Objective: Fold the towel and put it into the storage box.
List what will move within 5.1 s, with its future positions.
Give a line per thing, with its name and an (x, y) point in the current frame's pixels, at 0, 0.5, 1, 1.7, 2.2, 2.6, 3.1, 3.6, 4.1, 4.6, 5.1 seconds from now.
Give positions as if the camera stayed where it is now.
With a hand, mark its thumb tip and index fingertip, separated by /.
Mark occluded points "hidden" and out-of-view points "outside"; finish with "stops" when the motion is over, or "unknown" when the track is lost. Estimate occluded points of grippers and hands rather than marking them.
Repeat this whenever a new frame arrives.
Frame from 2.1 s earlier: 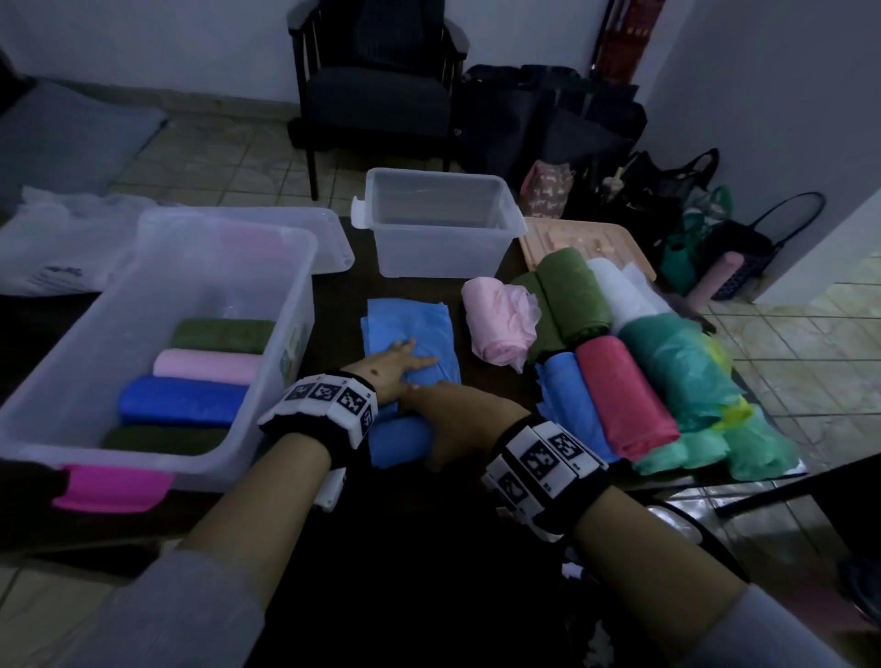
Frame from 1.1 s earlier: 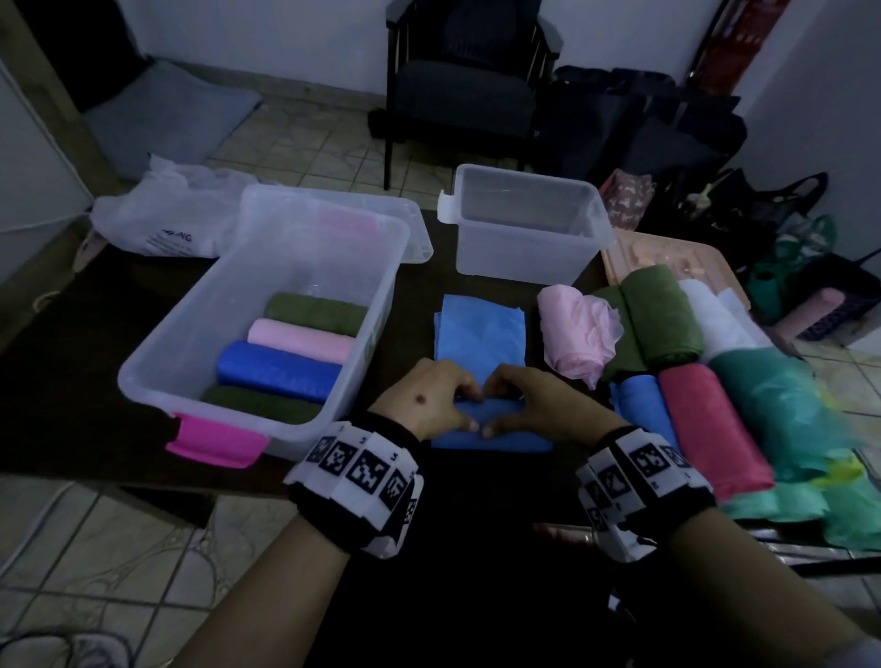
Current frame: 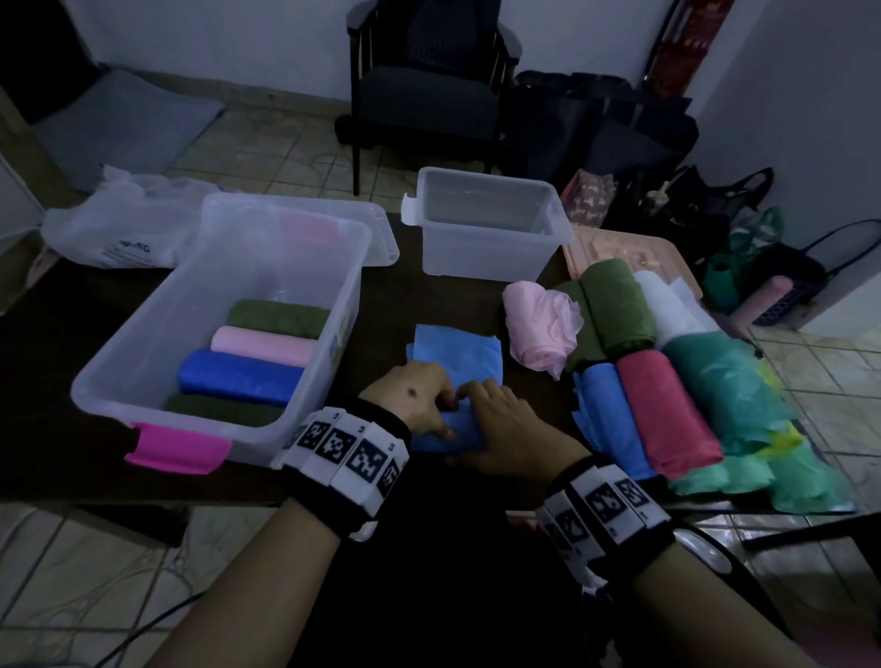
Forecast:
light blue towel: (456, 386) (457, 384) (452, 380) (453, 406) (448, 398) (425, 362) (284, 183) (268, 251) (271, 252) (294, 296) (294, 296)
large clear storage box with pink latches: (234, 335) (234, 335) (234, 335) (234, 335) (234, 335) (234, 335) (231, 338) (198, 350) (206, 347) (235, 335) (240, 347)
left hand: (455, 433)/(456, 405) (454, 395)/(458, 376) (443, 406)/(455, 380) (445, 411)/(448, 390) (465, 324)/(450, 336) (219, 210)/(200, 226) (194, 231)/(197, 268) (175, 223)/(197, 264) (169, 223)/(186, 261) (205, 235)/(195, 264) (248, 198)/(231, 200)
right hand: (446, 459)/(452, 396) (449, 418)/(455, 392) (452, 399)/(453, 372) (444, 453)/(460, 369) (436, 423)/(455, 398) (406, 344)/(418, 361) (259, 213)/(302, 174) (254, 275)/(287, 240) (291, 276)/(272, 243) (325, 298)/(366, 253) (372, 284)/(381, 278)

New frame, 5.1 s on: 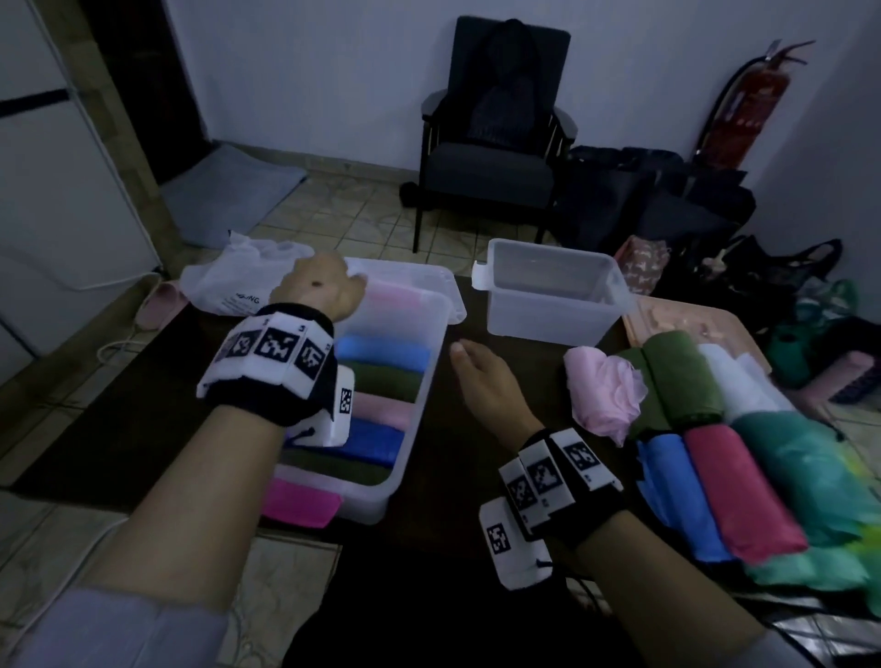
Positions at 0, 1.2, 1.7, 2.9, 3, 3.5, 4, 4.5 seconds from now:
light pink towel: (603, 391) (532, 431) (536, 436) (544, 445) (543, 441) (534, 467) (520, 462) (518, 466)
left hand: (361, 271)/(343, 270) (519, 506)/(489, 438) (484, 421)/(466, 411) (552, 382)/(522, 364) (548, 376)/(522, 358) (508, 414)/(511, 392) (538, 453)/(533, 410) (538, 456)/(534, 411)
right hand: (453, 345)/(458, 339) (531, 417)/(530, 403) (517, 477)/(510, 428) (543, 533)/(499, 480) (542, 535)/(498, 482) (535, 539)/(503, 483) (532, 542)/(505, 493) (525, 557)/(512, 497)

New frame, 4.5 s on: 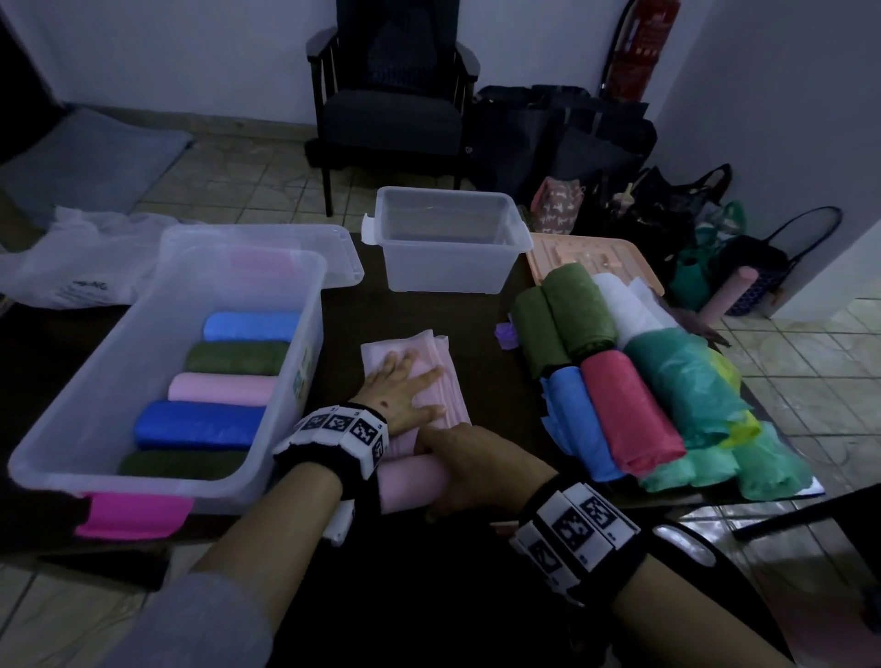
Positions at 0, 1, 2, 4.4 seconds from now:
light pink towel: (413, 424) (412, 406) (411, 411) (415, 426)
left hand: (442, 410)/(439, 365) (414, 430)/(417, 438) (412, 416)/(408, 423) (405, 413)/(409, 398)
right hand: (427, 514)/(414, 456) (421, 487)/(417, 430) (422, 444)/(414, 422) (409, 453)/(420, 409)

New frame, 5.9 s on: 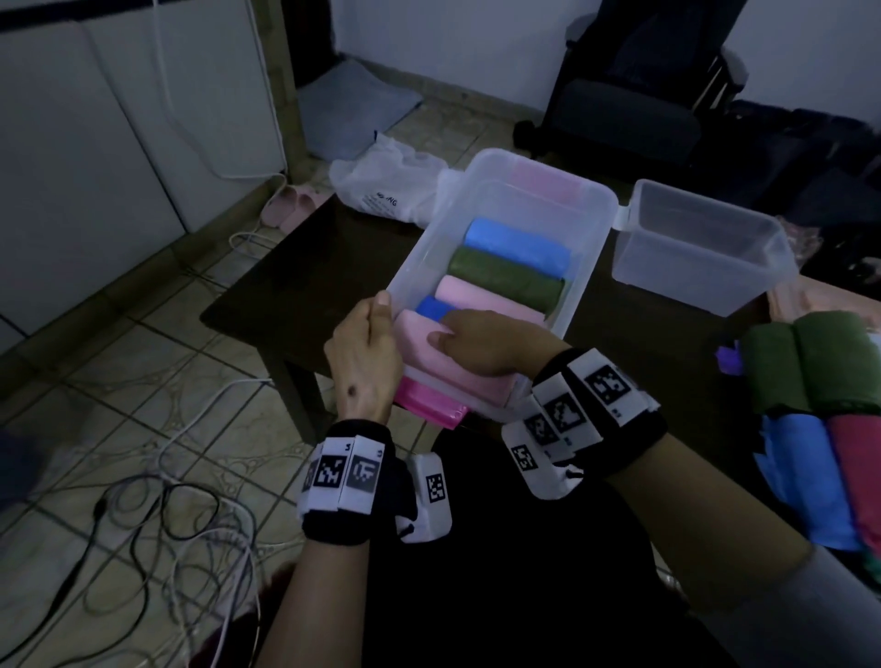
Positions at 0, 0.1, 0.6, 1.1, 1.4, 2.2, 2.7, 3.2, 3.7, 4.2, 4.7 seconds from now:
light pink towel: (443, 358) (442, 359) (436, 350) (471, 338) stops
olive green towel: (838, 361) (838, 361) (838, 361) (838, 361) (838, 361) (840, 342) (842, 338) (707, 366) (660, 379) (662, 383) (634, 367)
left hand: (378, 289)/(399, 318) (378, 289)/(399, 319) (382, 284)/(402, 313) (402, 262)/(408, 289) (405, 267)/(402, 283) (708, 433)/(677, 386) (698, 439)/(669, 391) (666, 443)/(650, 386) (657, 353)/(620, 351) (643, 346)/(644, 350) (627, 360)/(614, 358)
right hand: (431, 331)/(445, 330) (433, 329)/(446, 338) (427, 348)/(427, 310) (546, 304)/(535, 284) (547, 291)/(534, 288) (817, 368)/(856, 368) (816, 363)/(879, 366) (692, 417)/(740, 394) (718, 382)/(703, 387) (704, 421)/(679, 375) (659, 402)/(639, 356)

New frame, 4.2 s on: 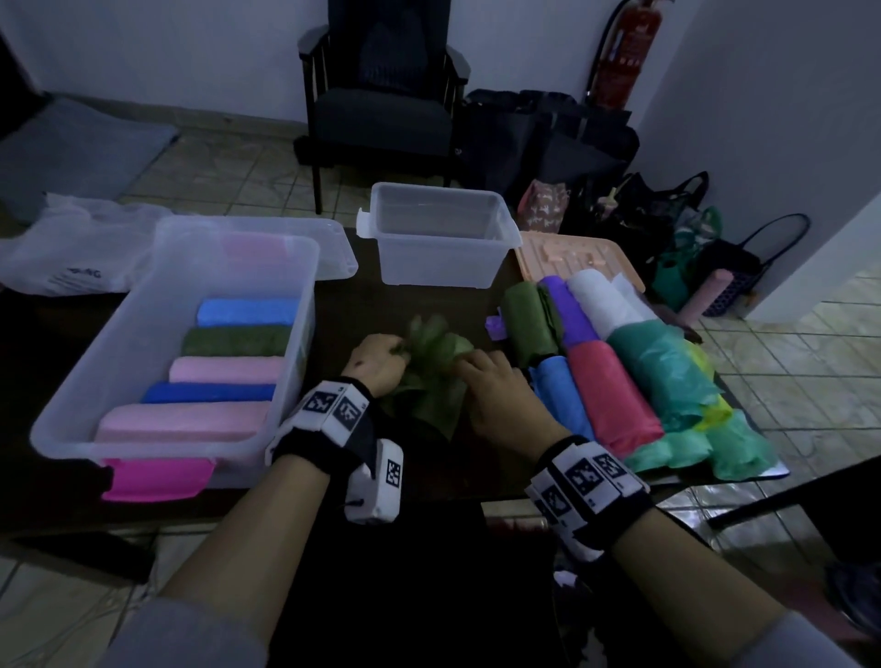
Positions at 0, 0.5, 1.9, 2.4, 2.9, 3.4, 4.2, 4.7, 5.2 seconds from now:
olive green towel: (431, 377) (405, 370) (434, 387) (435, 386) (433, 384) (423, 418) (434, 396) (135, 288) (154, 365)
large clear storage box with pink latches: (190, 358) (190, 358) (190, 358) (190, 358) (190, 358) (190, 358) (190, 358) (228, 367) (185, 351)
left hand: (402, 349)/(411, 349) (394, 366)/(389, 367) (436, 389)/(437, 385) (416, 390)/(422, 393) (411, 380)/(414, 387) (407, 389)/(410, 398) (408, 321)/(413, 308) (95, 366)/(101, 392) (36, 396)/(79, 420)
right hand: (470, 400)/(442, 364) (433, 397)/(405, 359) (438, 450)/(433, 403) (433, 405)/(444, 401) (428, 442)/(431, 371) (407, 454)/(422, 398) (393, 407)/(423, 399) (124, 326)/(192, 286) (147, 407)/(198, 331)

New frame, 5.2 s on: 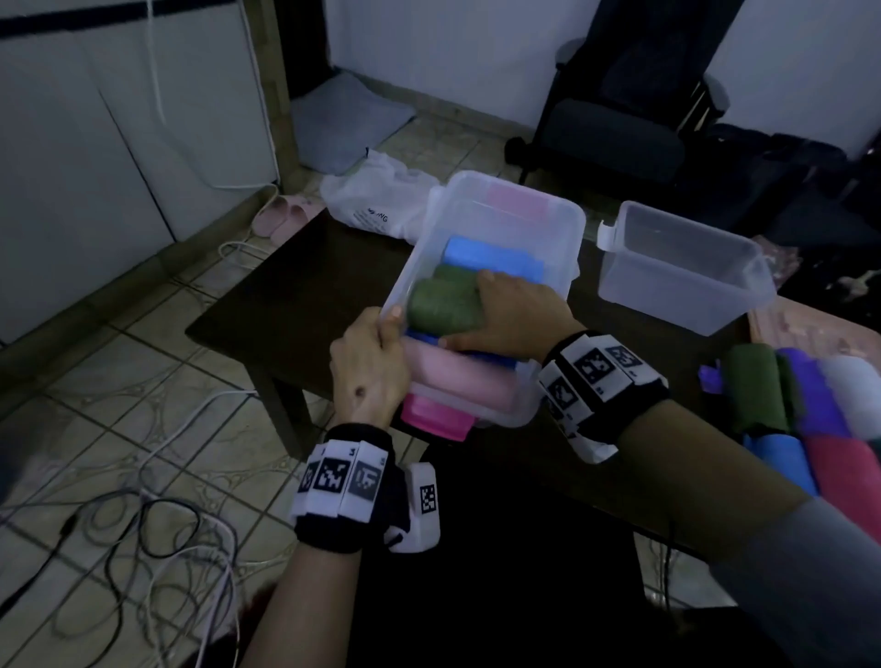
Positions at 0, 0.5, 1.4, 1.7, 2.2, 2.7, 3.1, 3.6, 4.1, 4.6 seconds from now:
olive green towel: (452, 306) (439, 330) (491, 327) stops
coral red towel: (845, 482) (845, 482) (845, 482) (845, 482) (845, 482) (845, 482) (839, 470) (824, 446) (670, 412) (654, 423)
left hand: (393, 301)/(398, 327) (391, 303)/(399, 326) (409, 283)/(410, 314) (411, 283)/(405, 303) (529, 263)/(526, 233) (669, 418)/(641, 385) (656, 437)/(625, 394) (654, 436)/(626, 391) (620, 430)/(614, 385) (651, 399)/(617, 396)
right hand: (438, 336)/(477, 289) (432, 303)/(444, 307) (561, 302)/(551, 318) (560, 297)/(547, 320) (577, 308)/(556, 319) (824, 407)/(815, 391) (861, 477)/outside (818, 456)/(863, 451) (668, 418)/(684, 393) (628, 449)/(639, 398)

